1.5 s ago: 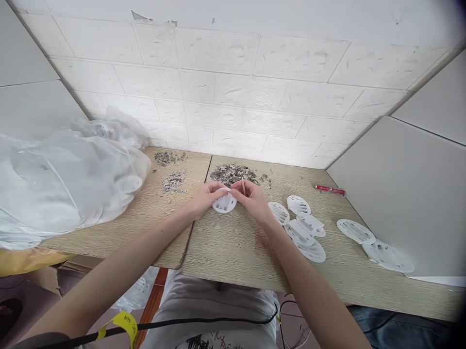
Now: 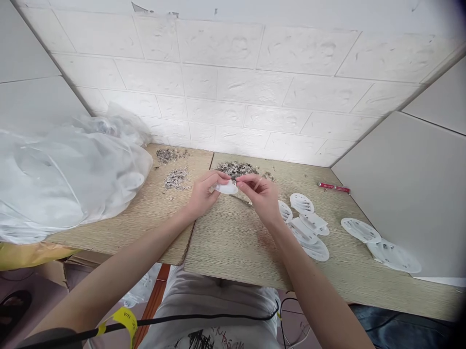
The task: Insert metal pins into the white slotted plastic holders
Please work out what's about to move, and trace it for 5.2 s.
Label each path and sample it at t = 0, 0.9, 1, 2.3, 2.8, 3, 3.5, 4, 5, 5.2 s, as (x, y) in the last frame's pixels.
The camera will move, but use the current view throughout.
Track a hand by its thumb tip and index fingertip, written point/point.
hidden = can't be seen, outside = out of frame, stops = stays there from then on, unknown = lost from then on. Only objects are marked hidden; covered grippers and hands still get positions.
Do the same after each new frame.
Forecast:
left hand: (227, 186)/(228, 188) (225, 185)/(229, 187) (224, 185)/(228, 187) (234, 195)/(239, 179) (228, 188)/(228, 172) (230, 190)/(231, 172) (232, 194)/(235, 173) (233, 199)/(234, 171) (231, 198)/(234, 183) (232, 199)/(235, 184)
right hand: (238, 182)/(237, 182) (235, 186)/(232, 188) (234, 186)/(231, 188) (236, 190)/(232, 193) (241, 184)/(236, 187) (236, 186)/(231, 189) stops

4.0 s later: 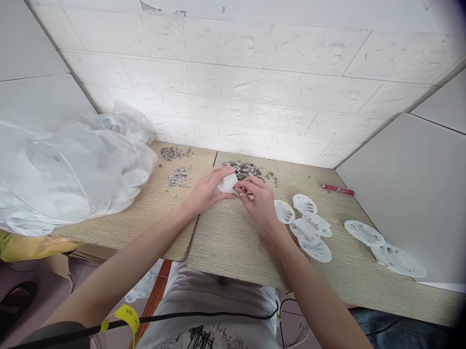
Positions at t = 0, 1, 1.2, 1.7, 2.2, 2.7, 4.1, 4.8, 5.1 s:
white slotted round plastic holder: (228, 183) (229, 184) (229, 186) (229, 187) (227, 181) (236, 190) (231, 200) stops
left hand: (236, 198)/(238, 170) (234, 197)/(238, 182) (234, 198)/(238, 183) (234, 198)/(238, 186) (232, 181)/(232, 182) (236, 184)/(241, 188) (238, 187)/(237, 192) (237, 190)/(237, 194) (236, 193)/(235, 198)

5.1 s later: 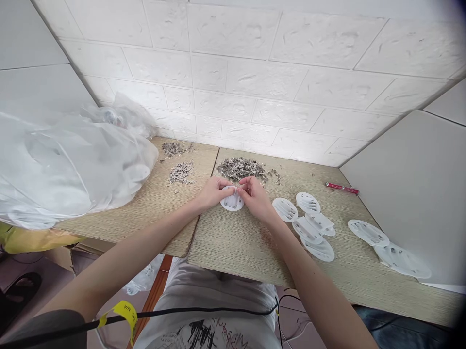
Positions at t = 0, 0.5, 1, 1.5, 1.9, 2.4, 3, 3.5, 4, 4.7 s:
white slotted round plastic holder: (232, 199) (229, 198) (240, 177) (226, 172) (222, 174) (220, 174) (224, 175) (231, 179) (235, 185) (237, 182)
thin wooden stick: hidden hidden (250, 208) (245, 198) (241, 189) (236, 187) (239, 187) (244, 189) hidden hidden
left hand: (238, 190)/(237, 195) (234, 193)/(235, 193) (237, 178)/(242, 169) (217, 161)/(234, 168) (215, 164)/(231, 173) (212, 166)/(228, 172) (216, 161)/(231, 170) (230, 166)/(236, 176) (238, 180)/(239, 188) (238, 178)/(242, 176)
right hand: (238, 188)/(239, 184) (235, 189)/(235, 186) (245, 178)/(252, 177) (247, 177)/(248, 175) (241, 182)/(237, 180) (236, 182)/(232, 183) (233, 187)/(232, 187) (239, 187)/(235, 188) (243, 189)/(238, 193) (244, 187)/(239, 189)

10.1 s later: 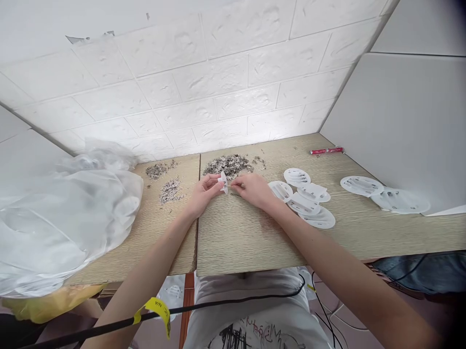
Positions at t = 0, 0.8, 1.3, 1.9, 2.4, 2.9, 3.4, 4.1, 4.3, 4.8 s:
white slotted round plastic holder: (224, 182) (224, 184) (224, 183) (213, 176) (219, 189) (224, 190) (223, 189) (228, 208) stops
left hand: (224, 182)/(222, 179) (226, 185)/(220, 182) (226, 186)/(221, 181) (209, 177)/(208, 171) (223, 187)/(218, 180) (224, 187)/(221, 186) (221, 190)/(219, 191) (231, 201)/(232, 202) (231, 202)/(232, 203) (234, 202)/(229, 204)
right hand: (234, 186)/(230, 188) (233, 185)/(230, 190) (231, 186)/(229, 189) (230, 192)/(240, 198) (223, 186)/(226, 185) (226, 184)/(227, 184) (227, 186)/(225, 188) (235, 203)/(237, 205) stops

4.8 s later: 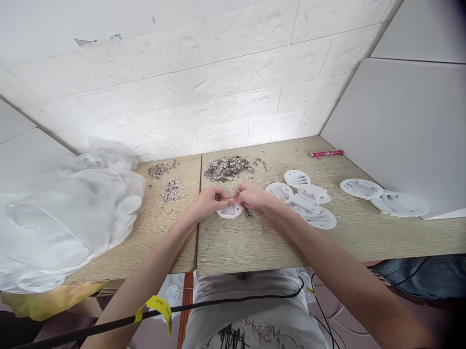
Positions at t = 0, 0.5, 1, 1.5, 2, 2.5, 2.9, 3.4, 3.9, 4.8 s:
white slotted round plastic holder: (229, 207) (228, 213) (223, 195) (222, 196) (223, 196) (224, 195) (227, 193) stops
left hand: (234, 202)/(230, 205) (230, 204)/(226, 205) (226, 187)/(226, 190) (226, 187)/(224, 184) (226, 187)/(224, 181) (219, 182)/(220, 180) (176, 184)/(176, 183) (177, 185)/(179, 185) (186, 176)/(183, 178) (191, 183)/(190, 183)
right hand: (237, 203)/(237, 204) (232, 204)/(239, 201) (226, 187)/(228, 187) (226, 188)/(227, 189) (225, 188)/(227, 189) (227, 185)/(228, 186) (230, 183)/(231, 186) stops

